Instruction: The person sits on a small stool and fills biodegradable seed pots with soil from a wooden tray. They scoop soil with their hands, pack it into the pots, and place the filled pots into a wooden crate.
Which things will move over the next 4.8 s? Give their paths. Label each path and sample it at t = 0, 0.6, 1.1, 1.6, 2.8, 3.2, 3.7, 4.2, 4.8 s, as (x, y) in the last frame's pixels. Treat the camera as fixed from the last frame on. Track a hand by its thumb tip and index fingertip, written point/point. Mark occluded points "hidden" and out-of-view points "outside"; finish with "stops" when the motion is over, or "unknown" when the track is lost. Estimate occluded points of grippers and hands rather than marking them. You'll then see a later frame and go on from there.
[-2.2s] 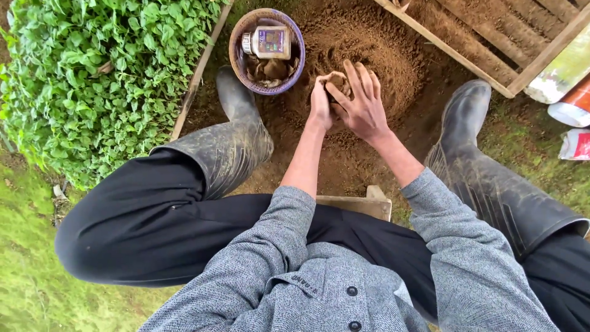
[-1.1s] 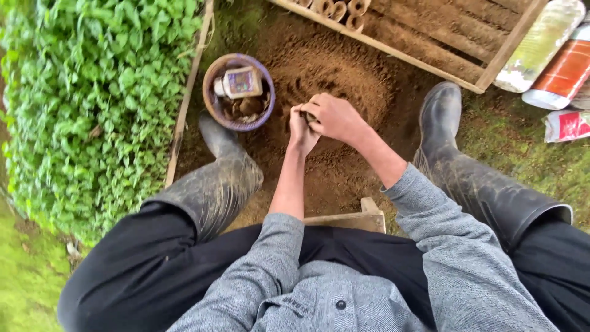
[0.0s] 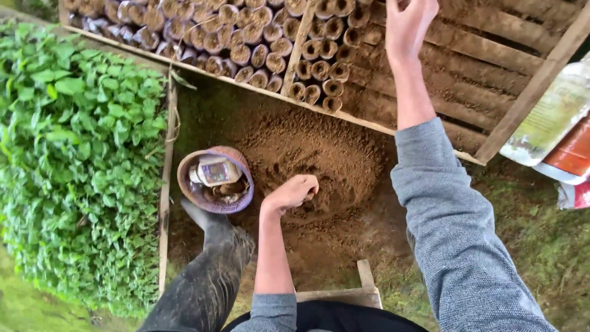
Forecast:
small soil-filled seed pot: (403, 4) outside hidden hidden hidden hidden hidden hidden hidden
small translucent brown seed pot: hidden hidden hidden hidden hidden (216, 209) (253, 212) (280, 200) (286, 200)
left hand: (314, 184)/(310, 194) (300, 199)/(302, 208) (281, 186)/(301, 187) (260, 205)/(261, 223) (195, 217)/(192, 207) (212, 210)/(211, 197) (254, 216)/(242, 195) (282, 205)/(247, 171) (288, 211)/(288, 191)
right hand: outside (417, 27)/(438, 4) (305, 211)/(290, 202) (294, 198)/(283, 192) (205, 196)/(210, 196) (214, 212)/(214, 214) (257, 217)/(252, 214) (284, 205)/(280, 199) (290, 193)/(294, 183)

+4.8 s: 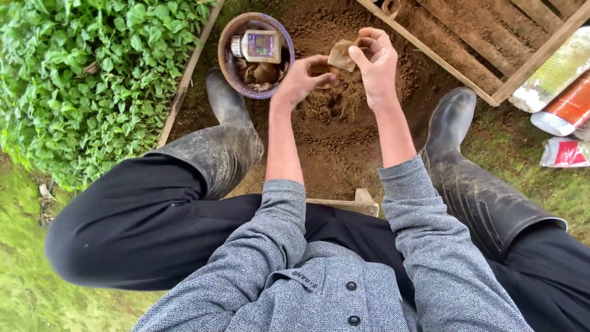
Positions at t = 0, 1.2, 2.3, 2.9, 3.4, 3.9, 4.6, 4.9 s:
small translucent brown seed pot: (343, 55) (322, 59) (331, 60) (327, 63) (306, 59) (306, 72) (319, 108) (323, 93)
left hand: (335, 78)/(338, 62) (318, 59)/(320, 55) (304, 49)/(312, 48) (322, 60)/(322, 49) (303, 50)/(299, 36) (305, 64)/(298, 39) (311, 112)/(331, 115) (323, 111)/(334, 117)
right hand: (350, 48)/(359, 34) (327, 63)/(330, 64) (341, 52)/(340, 51) (325, 72)/(324, 57) (309, 99)/(312, 86) (318, 98)/(312, 96) (329, 89)/(325, 84) (335, 96)/(318, 82)

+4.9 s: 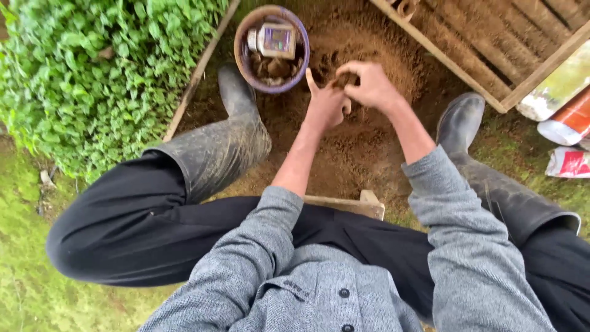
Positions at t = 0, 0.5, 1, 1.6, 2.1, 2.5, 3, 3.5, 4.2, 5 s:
small translucent brown seed pot: (337, 90) (337, 95) (330, 95) (334, 91) (328, 93) (333, 87) (320, 96) (322, 103) (334, 91) (336, 87)
left hand: (336, 108)/(347, 114) (341, 104)/(345, 97) (332, 106)/(341, 107) (342, 105)/(345, 106) (331, 106)/(340, 111) (334, 103)/(343, 109) (324, 106)/(331, 110) (326, 113)/(333, 117) (337, 104)/(346, 103) (340, 102)/(345, 103)
right hand: (351, 92)/(335, 77) (348, 105)/(333, 80) (355, 92)/(345, 86) (350, 99)/(331, 77) (354, 90)/(348, 84) (345, 94)/(328, 75) (335, 78)/(322, 69) (343, 94)/(338, 91) (352, 92)/(334, 75) (351, 99)/(335, 69)

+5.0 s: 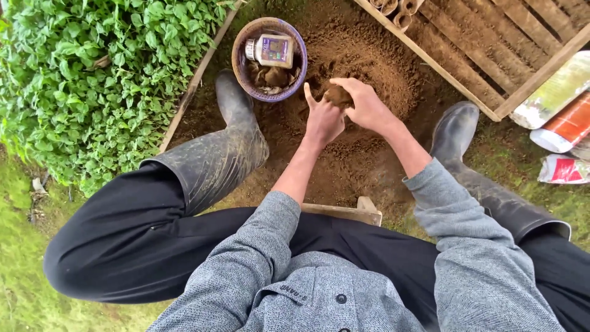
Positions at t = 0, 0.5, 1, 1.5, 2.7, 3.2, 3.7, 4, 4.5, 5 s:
small translucent brown seed pot: (334, 99) (332, 99) (330, 102) (330, 103) (331, 102) (329, 104) (331, 105) (326, 99) (345, 89) (351, 85)
left hand: (337, 114)/(343, 114) (345, 113)/(345, 111) (334, 118)/(339, 118) (335, 117)/(338, 116) (335, 115)/(336, 107) (328, 121)/(337, 120) (342, 120)/(339, 115) (331, 107)/(336, 96) (329, 77)/(351, 80) (338, 75)/(355, 78)
right hand: (348, 110)/(332, 81) (348, 105)/(338, 74) (340, 93)/(335, 87) (346, 112)/(327, 90) (344, 115)/(329, 91) (347, 108)/(338, 100) (347, 117)/(329, 93) (348, 97)/(338, 82) (347, 100)/(344, 80) (358, 97)/(352, 83)

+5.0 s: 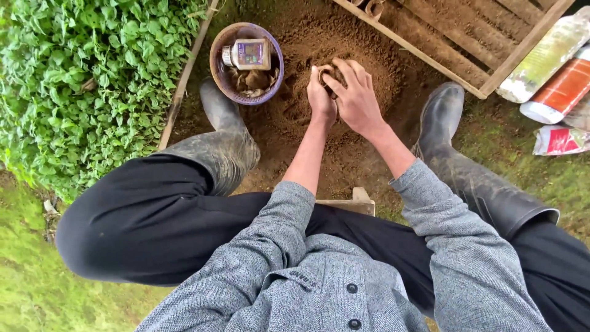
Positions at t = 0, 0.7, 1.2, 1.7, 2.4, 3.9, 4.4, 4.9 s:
small translucent brown seed pot: (327, 77) (304, 86) (314, 88) (315, 83) (308, 86) (308, 94) (314, 94) (310, 91)
left hand: (314, 68)/(332, 69) (297, 76)/(306, 79) (305, 75)/(320, 76) (306, 70)/(321, 71) (303, 77)/(312, 76) (305, 83)/(315, 86) (308, 83)/(319, 87) (303, 79)/(317, 82)
right hand: (335, 88)/(327, 75) (330, 90)/(323, 87) (317, 96)/(317, 78) (316, 94)/(311, 75) (308, 99)/(304, 80) (307, 106)/(299, 88) (311, 106)/(306, 88) (308, 104)/(303, 83)

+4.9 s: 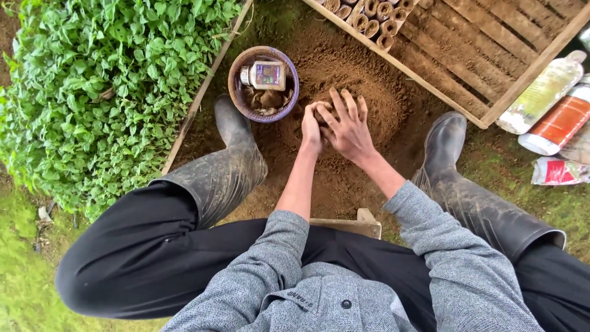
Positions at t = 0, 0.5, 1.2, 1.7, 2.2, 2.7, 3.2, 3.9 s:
small translucent brown seed pot: (322, 113) (317, 113) (334, 107) (334, 108) (333, 110) (329, 107) (326, 108) (327, 113)
left hand: (316, 102)/(329, 106) (310, 99)/(321, 104) (325, 99)/(337, 101) (329, 97)/(341, 101) (328, 97)/(340, 101) (324, 98)/(334, 100) (321, 98)/(330, 104) (321, 96)/(340, 104)
right hand: (320, 126)/(317, 106) (335, 126)/(330, 115) (332, 118)/(348, 85) (336, 125)/(329, 103) (333, 126)/(329, 109) (327, 130)/(323, 111) (324, 123)/(327, 97) (328, 128)/(324, 108)

